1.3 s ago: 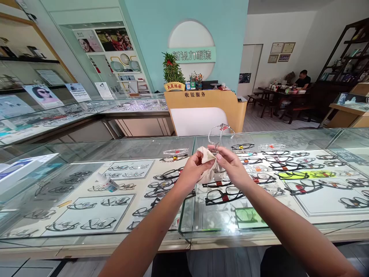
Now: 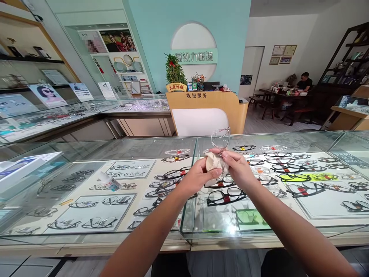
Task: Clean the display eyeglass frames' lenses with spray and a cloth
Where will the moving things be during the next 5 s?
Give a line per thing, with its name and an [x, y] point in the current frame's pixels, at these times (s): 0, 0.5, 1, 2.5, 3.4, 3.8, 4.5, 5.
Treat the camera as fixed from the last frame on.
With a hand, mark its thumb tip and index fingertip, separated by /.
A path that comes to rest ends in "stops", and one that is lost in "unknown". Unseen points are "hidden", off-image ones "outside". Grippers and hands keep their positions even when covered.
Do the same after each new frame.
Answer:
clear-framed eyeglasses: [219, 146] [218, 148] [220, 146] [218, 148] [206, 149] [208, 151] [206, 157] [207, 157]
cream cleaning cloth: [214, 163] [210, 165] [219, 167] [208, 164] [204, 157] [206, 161] [202, 166] [204, 164]
left hand: [223, 170]/[219, 167] [217, 159]/[217, 158] [221, 170]/[220, 169] [215, 159]/[214, 160] [201, 149]/[209, 155] [205, 155]/[210, 163] [204, 149]/[206, 166] [211, 154]/[208, 159]
right hand: [221, 153]/[212, 152] [219, 159]/[207, 164] [224, 151]/[214, 153] [216, 160]/[206, 169] [215, 163]/[207, 169] [218, 160]/[214, 172] [212, 168]/[207, 178] [212, 166]/[208, 178]

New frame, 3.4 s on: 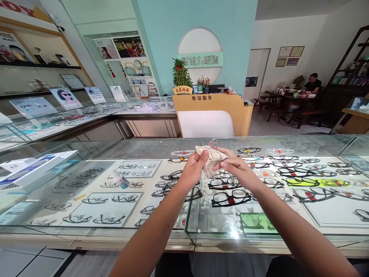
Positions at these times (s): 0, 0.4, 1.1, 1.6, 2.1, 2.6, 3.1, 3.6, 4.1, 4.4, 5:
clear-framed eyeglasses: [212, 151] [215, 152] [212, 158] [213, 158] [214, 158] [217, 153] [214, 150] [228, 144] [223, 149] [220, 156] [230, 139]
cream cleaning cloth: [210, 158] [212, 162] [208, 167] [210, 165] [210, 161] [214, 160] [205, 160] [205, 155] [204, 150] [202, 153] [203, 135]
left hand: [207, 150]/[215, 156] [212, 156]/[216, 164] [210, 150]/[212, 167] [217, 155]/[214, 161] [220, 156]/[214, 160] [219, 164]/[215, 162] [199, 144]/[202, 156] unknown
right hand: [221, 164]/[213, 170] [224, 161]/[220, 173] [218, 169]/[213, 179] [218, 167]/[214, 178] [219, 166]/[214, 177] [224, 165]/[217, 176] [223, 163]/[213, 172] [237, 148]/[227, 156] [234, 152]/[228, 166] [231, 160]/[228, 174] [240, 137]/[236, 153]

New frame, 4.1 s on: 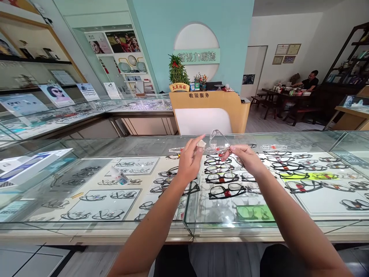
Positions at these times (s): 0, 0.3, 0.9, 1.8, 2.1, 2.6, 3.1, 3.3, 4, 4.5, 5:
clear-framed eyeglasses: [219, 144] [216, 150] [224, 134] [214, 102] [215, 103] [215, 101] [217, 99] [218, 100] [219, 103] [220, 106] [219, 108]
cream cleaning cloth: [200, 145] [198, 148] [198, 130] [180, 110] [182, 112] [181, 110] [183, 110] [182, 111] [181, 114] [186, 115] [186, 115]
left hand: [204, 149]/[204, 135] [218, 164]/[207, 136] [222, 147]/[212, 121] [206, 113]/[188, 95] [207, 113]/[189, 96] [206, 112]/[189, 95] [203, 111]/[190, 94] [204, 112]/[191, 96] [206, 115]/[190, 97] [215, 117]/[193, 97] [217, 118]/[194, 98]
right hand: [229, 146]/[223, 160] [226, 154]/[223, 167] [233, 131]/[230, 147] [227, 114]/[237, 94] [227, 114]/[236, 95] [227, 113]/[238, 93] [231, 109]/[242, 91] [234, 109]/[244, 90] [235, 111]/[245, 89] [236, 114]/[242, 96] [235, 114]/[236, 101]

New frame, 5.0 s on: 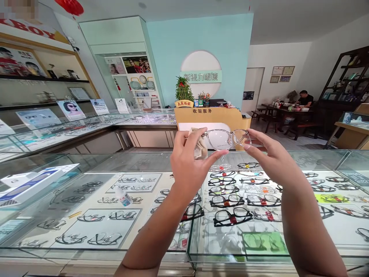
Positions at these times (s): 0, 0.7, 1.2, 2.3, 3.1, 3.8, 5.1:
clear-framed eyeglasses: [228, 138] [228, 132] [227, 133] [227, 135] [225, 132] [229, 137] [227, 144]
cream cleaning cloth: [199, 146] [197, 143] [195, 142] [195, 139] [194, 142] [194, 142] [205, 146]
left hand: [228, 149]/[207, 131] [215, 141]/[202, 128] [219, 142]/[200, 129] [219, 144]/[202, 123] [214, 143]/[200, 126] [217, 146]/[200, 121] [225, 158]/[215, 135]
right hand: [243, 144]/[242, 130] [246, 143]/[252, 123] [244, 142]/[245, 128] [244, 145]/[251, 125] [260, 129]/[251, 137] [260, 132]/[247, 133] [239, 150]/[237, 155]

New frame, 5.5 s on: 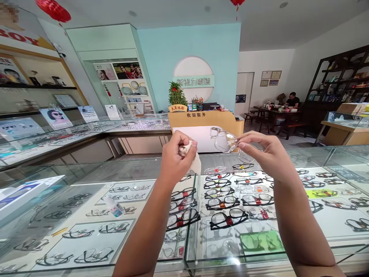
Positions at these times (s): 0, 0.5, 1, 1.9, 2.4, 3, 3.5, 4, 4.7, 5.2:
clear-framed eyeglasses: [224, 141] [215, 146] [214, 145] [211, 136] [203, 145] [182, 178] [185, 180] [184, 175] hidden hidden
cream cleaning cloth: [190, 155] [196, 152] [198, 175] [210, 173] [184, 170] hidden hidden hidden [190, 159] [207, 162]
black-framed eyeglasses with yellow tag: hidden hidden hidden hidden hidden hidden hidden [182, 180] [205, 145] [218, 139]
left hand: [198, 144]/[190, 148] [209, 151]/[208, 133] [214, 154]/[216, 149] [218, 146]/[218, 147] [197, 152]/[195, 155] [180, 185]/[180, 184] [182, 186]/[181, 184] [182, 178]/[180, 173] [203, 148]/[199, 151] [217, 143]/[213, 145]
right hand: [238, 144]/[236, 151] [228, 150]/[227, 156] [224, 153]/[225, 160] [218, 148]/[213, 143] [227, 152]/[235, 163] [225, 170]/[232, 178] [223, 172]/[230, 181] [224, 171]/[231, 180] [221, 157]/[223, 163] [219, 147]/[221, 153]

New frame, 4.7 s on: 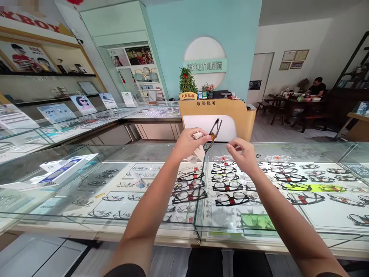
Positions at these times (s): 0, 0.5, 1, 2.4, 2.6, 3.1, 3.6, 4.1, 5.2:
cream cleaning cloth: [199, 146] [214, 150] [212, 146] [225, 194] [221, 209] [167, 198] [159, 194] stops
black-framed eyeglasses with yellow tag: [213, 135] [226, 129] [224, 127] [238, 177] [235, 186] [259, 221] [287, 226] [285, 214] [226, 158]
small white spray bottle: [138, 181] [138, 181] [138, 181] [138, 181] [138, 181] [138, 181] [137, 180] [141, 173] [209, 159]
left hand: [211, 137]/[208, 139] [225, 133]/[221, 134] [221, 132]/[219, 134] [237, 185]/[236, 188] [234, 200]/[234, 201] [164, 185]/[165, 183] [145, 181]/[135, 175] [153, 171]/[150, 169] [204, 147]/[212, 166]
right hand: [228, 146]/[229, 152] [226, 137]/[228, 142] [253, 121]/[252, 117] [234, 198]/[231, 186] [231, 211]/[229, 200] [257, 236]/[251, 222] [287, 246]/[283, 233] [286, 227]/[278, 216] [227, 163]/[222, 163]

